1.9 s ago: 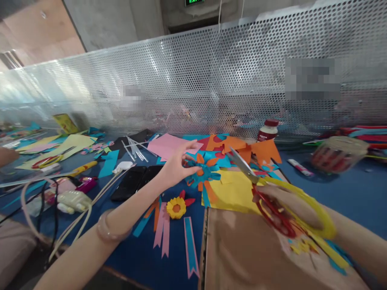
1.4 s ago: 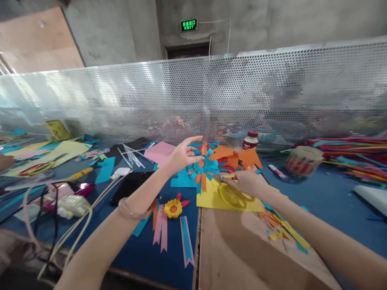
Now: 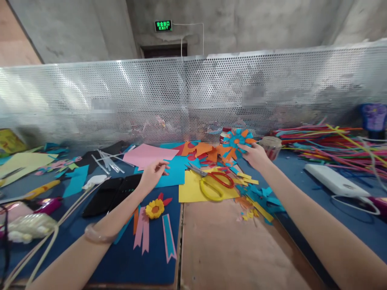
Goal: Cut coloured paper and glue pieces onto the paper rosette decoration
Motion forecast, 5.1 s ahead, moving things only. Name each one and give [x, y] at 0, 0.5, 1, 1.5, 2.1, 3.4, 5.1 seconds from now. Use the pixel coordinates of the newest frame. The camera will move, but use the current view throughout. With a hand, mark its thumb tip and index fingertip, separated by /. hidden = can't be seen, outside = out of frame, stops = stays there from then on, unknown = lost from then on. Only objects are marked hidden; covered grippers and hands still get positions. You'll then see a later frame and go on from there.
blue and orange paper rosette: [237, 142] [229, 155] stops
left hand: [167, 165]/[168, 164] [169, 168]/[172, 168] [171, 170]/[174, 170] [163, 163]/[166, 161] [135, 161]/[135, 158] [143, 165]/[142, 160] [153, 164]/[153, 162]
right hand: [238, 145]/[240, 141] [235, 151]/[233, 153] [235, 151]/[233, 152] unknown

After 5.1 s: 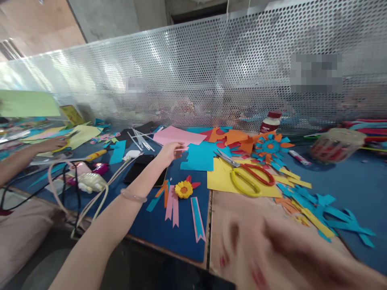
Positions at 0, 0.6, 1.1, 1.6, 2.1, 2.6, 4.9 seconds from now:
pink ribbon strip with blue centre: [198, 218] [198, 218] [198, 218] [194, 204] [193, 210] [191, 209] [187, 206]
left hand: [182, 147]/[183, 144] [193, 167]/[187, 166] [192, 161]/[188, 164] [196, 179]/[190, 174] [193, 183]/[188, 180] stops
right hand: [239, 262]/[223, 247] [183, 189]/[187, 179] [192, 174]/[193, 174] [173, 249]/[176, 217] [196, 238]/[187, 214] [189, 242]/[184, 213] unknown

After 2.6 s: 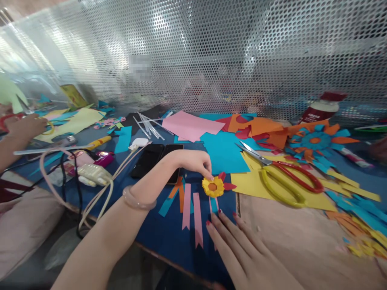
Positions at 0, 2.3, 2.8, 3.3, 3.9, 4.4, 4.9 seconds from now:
pink paper ribbon strip: [198, 220] hidden hidden hidden [228, 213] [221, 210] [225, 215]

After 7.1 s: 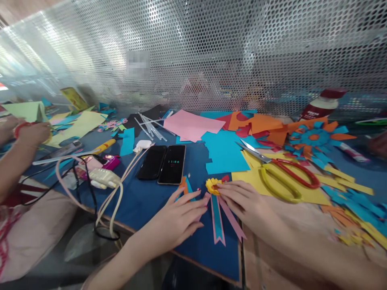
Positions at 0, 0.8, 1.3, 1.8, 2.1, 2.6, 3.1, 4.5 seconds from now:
pink paper ribbon strip: [232, 219] [232, 219] [232, 219] [223, 205] [223, 204] [228, 213] [233, 222] [233, 222]
left hand: [202, 224]/[210, 210] [204, 212]/[208, 202] [204, 209]/[211, 203] [205, 208]/[212, 202] [205, 209]/[213, 202] [206, 217]/[215, 209] [211, 224]/[217, 210] [208, 222]/[211, 203]
right hand: [226, 196]/[217, 191] [224, 203]/[213, 193] [236, 195]/[221, 192] [227, 211]/[219, 210] [231, 213]/[218, 211] [232, 208]/[219, 203] [228, 194]/[217, 192] [229, 199]/[217, 192]

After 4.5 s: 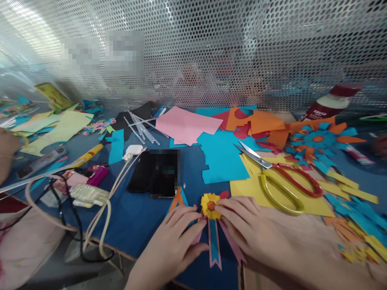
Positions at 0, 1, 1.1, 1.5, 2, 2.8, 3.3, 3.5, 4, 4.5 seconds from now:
left hand: [205, 246]/[208, 222] [202, 239]/[206, 222] [202, 239]/[207, 222] [201, 238]/[206, 222] [201, 238]/[206, 222] [200, 236]/[205, 222] [201, 236]/[206, 222] [201, 237]/[206, 222] [200, 235]/[206, 221] [198, 234]/[205, 221]

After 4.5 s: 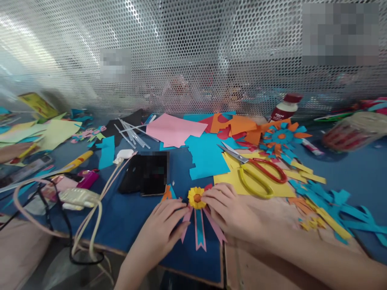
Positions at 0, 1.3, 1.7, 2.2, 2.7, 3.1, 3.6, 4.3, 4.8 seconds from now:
bunch of blue and orange paper strips: [169, 194] [169, 194] [169, 194] [169, 194] [169, 194] [174, 198] [174, 198] [173, 191] [175, 189]
left hand: [185, 222]/[191, 210] [185, 225]/[193, 216] [185, 228]/[194, 218] [187, 232]/[197, 220] [179, 223]/[186, 210] [179, 215]/[179, 193] [180, 203]/[180, 192] [183, 187]/[178, 187] [185, 190]/[182, 187]
right hand: [209, 206]/[200, 202] [215, 199]/[203, 197] [211, 209]/[195, 202] [211, 211]/[194, 206] [210, 212]/[195, 206] [210, 212]/[195, 206] [209, 211]/[194, 207] [214, 198]/[204, 194] [214, 192]/[205, 190]

